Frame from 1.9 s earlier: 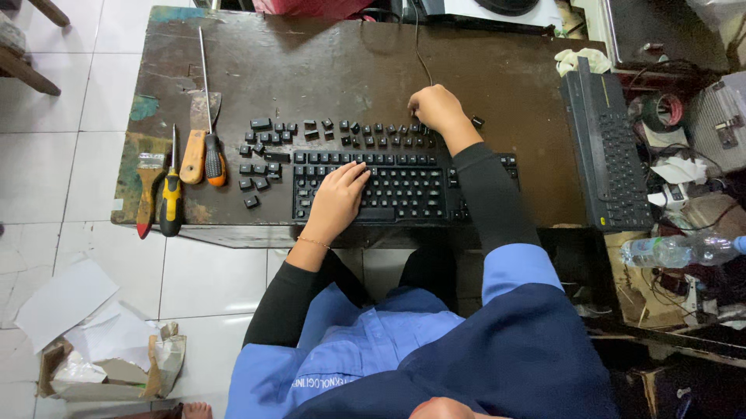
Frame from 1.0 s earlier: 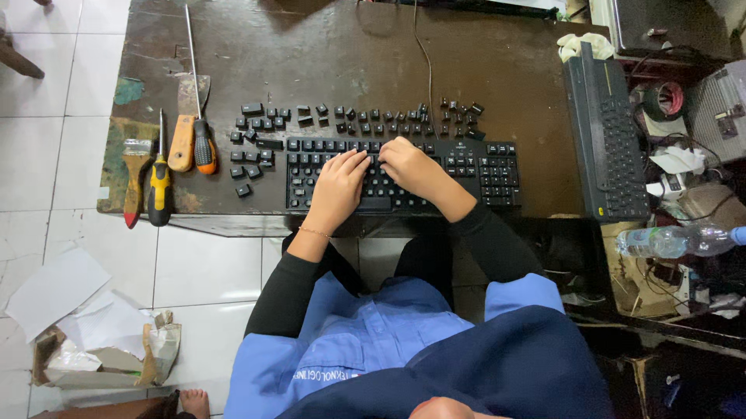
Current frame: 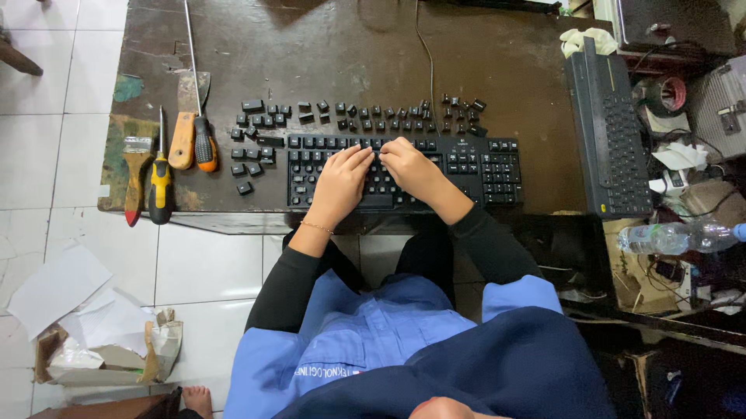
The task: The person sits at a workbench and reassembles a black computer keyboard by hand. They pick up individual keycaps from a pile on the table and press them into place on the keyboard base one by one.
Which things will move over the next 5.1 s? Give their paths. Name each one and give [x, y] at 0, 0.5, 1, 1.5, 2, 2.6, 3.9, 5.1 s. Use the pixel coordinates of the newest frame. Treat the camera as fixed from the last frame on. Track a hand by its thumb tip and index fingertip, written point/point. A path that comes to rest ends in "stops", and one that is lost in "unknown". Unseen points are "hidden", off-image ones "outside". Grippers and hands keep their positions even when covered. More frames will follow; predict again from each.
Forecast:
small black keycap: hidden hidden hidden hidden hidden [422, 103] [413, 94] [394, 155]
right hand: [383, 159]/[383, 160] [389, 166]/[383, 161] [386, 164]/[386, 166] [389, 166]/[382, 164] [436, 92]/[432, 90] [429, 104]/[423, 103] [415, 94]/[412, 90] [395, 159]/[392, 154]

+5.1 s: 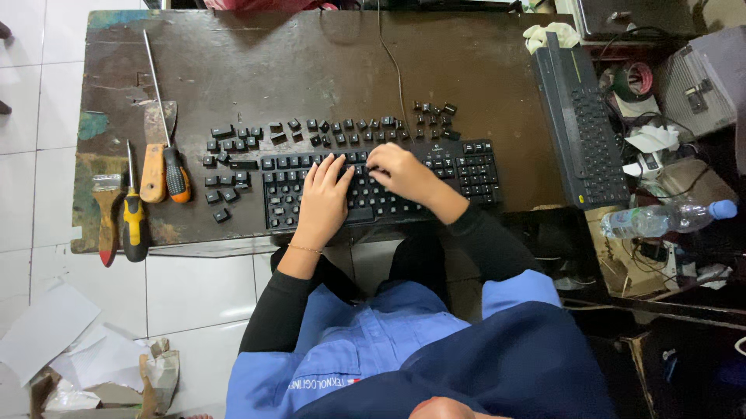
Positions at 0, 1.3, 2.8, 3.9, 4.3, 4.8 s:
small black keycap: [417, 107] [417, 107] [414, 101] [378, 167] [375, 168] hidden
left hand: [342, 191]/[352, 170] [354, 200]/[369, 173] [349, 198]/[364, 172] [352, 196]/[367, 173] [353, 196]/[366, 174] [361, 197]/[375, 175]
right hand: [371, 172]/[367, 168] [434, 93]/[428, 93] [421, 95]/[411, 98] [381, 170]/[377, 164] [378, 172]/[379, 173] [385, 180]/[379, 175]

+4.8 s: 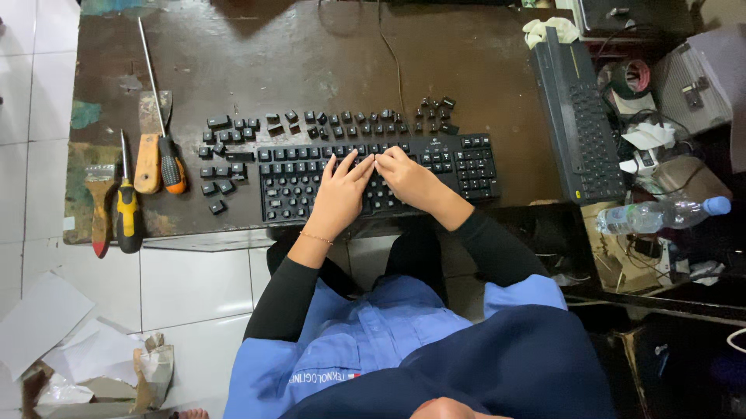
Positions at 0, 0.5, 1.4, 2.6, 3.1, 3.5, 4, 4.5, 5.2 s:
small black keycap: [434, 104] [434, 104] [434, 104] hidden [425, 96] [422, 93] [389, 150] [386, 158] hidden
right hand: [382, 172]/[377, 167] [386, 172]/[375, 166] [381, 163]/[386, 168] [424, 116]/[408, 118] [429, 101]/[424, 96] [423, 97]/[421, 93] [393, 155]/[389, 147] [387, 163]/[393, 166] [397, 169]/[389, 167]

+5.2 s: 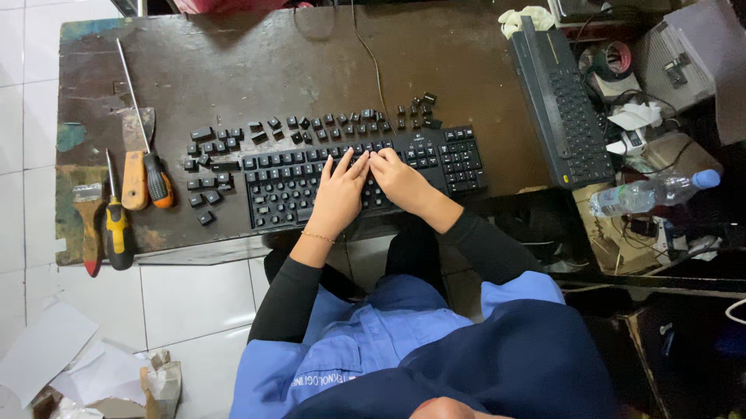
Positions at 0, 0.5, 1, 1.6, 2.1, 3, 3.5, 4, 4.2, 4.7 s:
right hand: [381, 168]/[372, 166] [373, 166]/[374, 168] [375, 162]/[381, 169] [375, 163]/[378, 161] [376, 163]/[375, 159] [373, 160]/[380, 165] [373, 162]/[377, 163] [380, 156]/[377, 152] [379, 158]/[376, 153] [373, 161]/[378, 166]

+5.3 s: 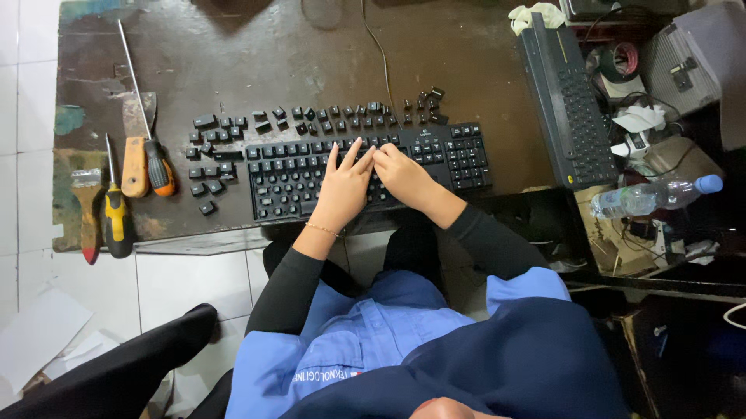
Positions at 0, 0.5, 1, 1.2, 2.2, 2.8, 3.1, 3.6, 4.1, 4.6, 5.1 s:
small black keycap: [424, 95] [423, 93] [421, 90] [419, 89] [415, 87] [395, 139] [388, 146] stops
right hand: [382, 163]/[379, 162] [429, 92]/[424, 93] [424, 94]/[419, 91] [422, 93]/[420, 88] [420, 88]/[410, 82] [397, 141]/[395, 138] [390, 148]/[390, 147] [389, 157]/[391, 152] [388, 154]/[394, 155] [398, 162]/[389, 158] [393, 158]/[391, 159]

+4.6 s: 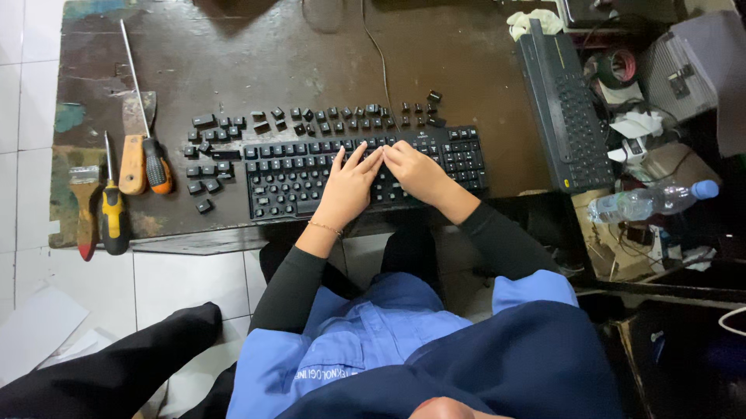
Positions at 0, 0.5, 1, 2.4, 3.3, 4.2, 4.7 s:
wider black keycap: [434, 97] [434, 97] [434, 97] [446, 78] [396, 150] stops
left hand: [365, 181]/[382, 159] [366, 184]/[381, 161] [368, 183]/[383, 160] [357, 183]/[375, 151] [362, 182]/[378, 153] [368, 181]/[385, 154] [380, 185]/[394, 160]
right hand: [395, 164]/[385, 159] [389, 160]/[387, 161] [387, 158]/[391, 163] [446, 84]/[444, 75] [400, 154]/[397, 154] [398, 157]/[398, 157] [410, 163]/[398, 160]

